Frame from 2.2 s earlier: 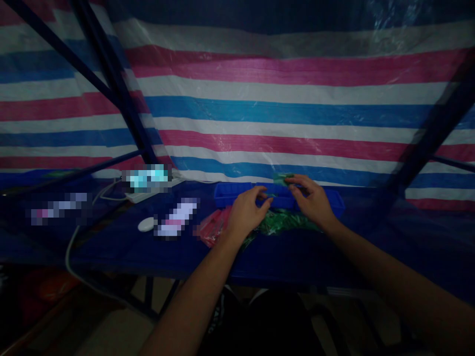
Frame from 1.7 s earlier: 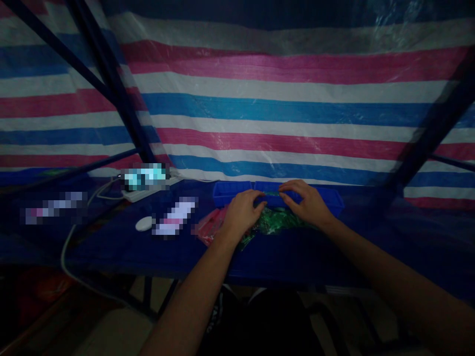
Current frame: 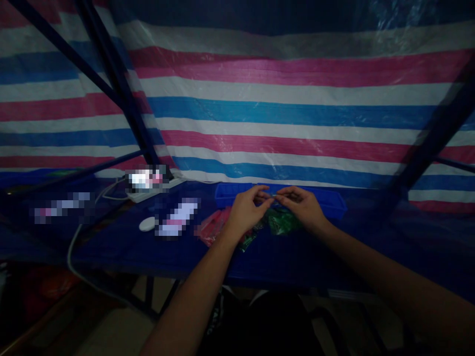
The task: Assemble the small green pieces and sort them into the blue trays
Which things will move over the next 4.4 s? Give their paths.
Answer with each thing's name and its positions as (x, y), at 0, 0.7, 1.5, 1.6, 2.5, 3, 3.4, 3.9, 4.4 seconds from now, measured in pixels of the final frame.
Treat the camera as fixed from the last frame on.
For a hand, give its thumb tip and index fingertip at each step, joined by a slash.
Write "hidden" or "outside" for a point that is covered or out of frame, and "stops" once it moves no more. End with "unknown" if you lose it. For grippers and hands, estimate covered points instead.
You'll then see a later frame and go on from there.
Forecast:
left hand: (273, 199)/(273, 190) (270, 198)/(268, 187) (279, 201)/(281, 199) (280, 202)/(282, 200) (274, 201)/(276, 198) (268, 197)/(270, 193) (272, 204)/(271, 189) stops
right hand: (278, 199)/(279, 196) (278, 199)/(279, 194) (280, 197)/(284, 195) (280, 201)/(282, 197) (279, 200)/(279, 189) (275, 206)/(272, 204) (278, 203)/(275, 193) (281, 200)/(279, 196) (283, 202)/(276, 202)

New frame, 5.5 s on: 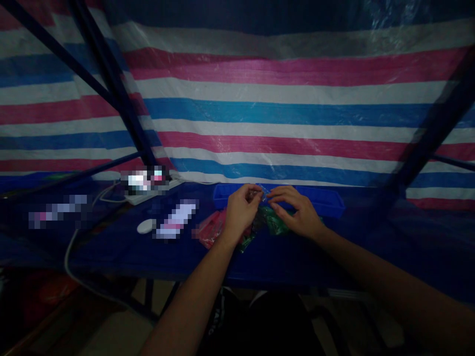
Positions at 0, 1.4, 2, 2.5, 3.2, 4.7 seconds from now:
small clear bluish packet: (265, 194) (276, 194) (270, 192) (305, 186) hidden hidden
left hand: (264, 194)/(263, 191) (274, 197)/(279, 190) (267, 198)/(270, 195) (277, 211)/(277, 207) (255, 195)/(263, 185) (264, 193)/(268, 190)
right hand: (275, 206)/(270, 204) (280, 200)/(276, 197) (279, 199)/(273, 193) (301, 187)/(303, 188) (264, 238)/(255, 230) (270, 204)/(270, 198)

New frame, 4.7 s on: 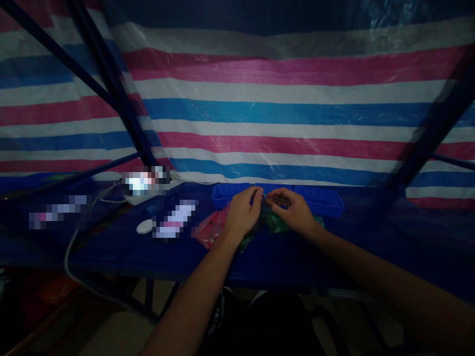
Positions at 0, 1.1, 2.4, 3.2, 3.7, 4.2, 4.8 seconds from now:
small clear bluish packet: (265, 199) (269, 195) (270, 196) (270, 197) (274, 192) (270, 190) (270, 199)
left hand: (262, 193)/(267, 190) (269, 198)/(267, 188) (271, 202)/(272, 192) (270, 200)/(269, 189) (273, 198)/(275, 191) (269, 199)/(264, 184) (267, 199)/(270, 195)
right hand: (269, 204)/(269, 199) (275, 198)/(276, 192) (275, 203)/(272, 192) (275, 201)/(276, 196) (280, 199)/(275, 187) (278, 198)/(279, 183) (279, 202)/(274, 195)

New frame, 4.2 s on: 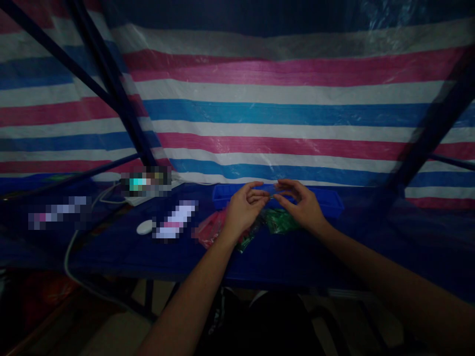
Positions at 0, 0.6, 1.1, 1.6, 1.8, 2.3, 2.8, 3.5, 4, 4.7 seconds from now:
small clear bluish packet: (270, 191) (270, 199) (270, 197) (269, 198) (285, 189) hidden hidden hidden hidden hidden
left hand: (269, 200)/(263, 185) (266, 199)/(270, 195) (265, 201)/(266, 198) (271, 203)/(266, 196) (274, 204)/(270, 201) (277, 221)/(279, 209) (267, 204)/(271, 197) (271, 201)/(267, 190) (278, 209)/(276, 198) (270, 199)/(266, 189)
right hand: (278, 198)/(279, 183) (279, 202)/(273, 195) (281, 200)/(274, 195) (276, 202)/(274, 195) (290, 192)/(285, 189) (300, 190)/(301, 191) (280, 202)/(276, 199) (276, 202)/(277, 194) (277, 197)/(278, 192) (279, 195)/(278, 194)

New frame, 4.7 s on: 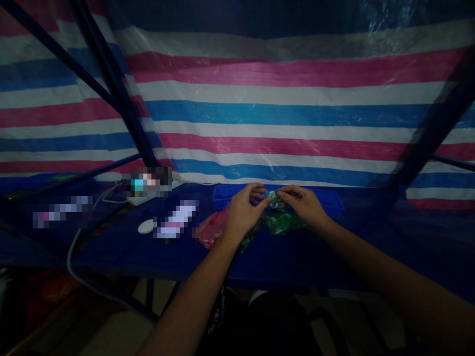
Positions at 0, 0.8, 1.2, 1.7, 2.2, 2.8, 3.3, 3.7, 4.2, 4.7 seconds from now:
small green plastic packet: (272, 198) (264, 197) (272, 195) (270, 195) (270, 195) (287, 176) (276, 175) (275, 173) (277, 178) (279, 179)
left hand: (271, 199)/(267, 189) (269, 200)/(270, 194) (271, 199)/(268, 189) (270, 201)/(270, 196) (269, 200)/(272, 196) (274, 205)/(274, 199) (280, 224)/(279, 213) (280, 221)/(279, 213) (281, 219)/(284, 216) (263, 192)/(264, 189)
right hand: (280, 195)/(279, 194) (277, 199)/(276, 191) (278, 197)/(279, 193) (276, 200)/(279, 190) (277, 198)/(274, 196) (291, 187)/(289, 175) (277, 197)/(276, 175) (279, 199)/(276, 176) (280, 194)/(277, 178) (281, 194)/(276, 180)

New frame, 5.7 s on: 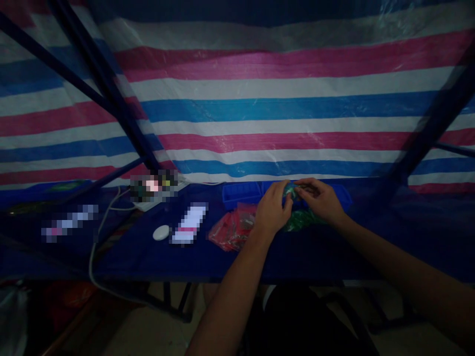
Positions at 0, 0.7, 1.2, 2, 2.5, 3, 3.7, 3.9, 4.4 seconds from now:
left hand: (291, 195)/(294, 182) (303, 204)/(300, 187) (289, 191)/(289, 189) (287, 192)/(283, 188) (292, 194)/(291, 191) (290, 196)/(283, 183) (285, 194)/(285, 186) (283, 191)/(279, 179) (282, 191)/(274, 177)

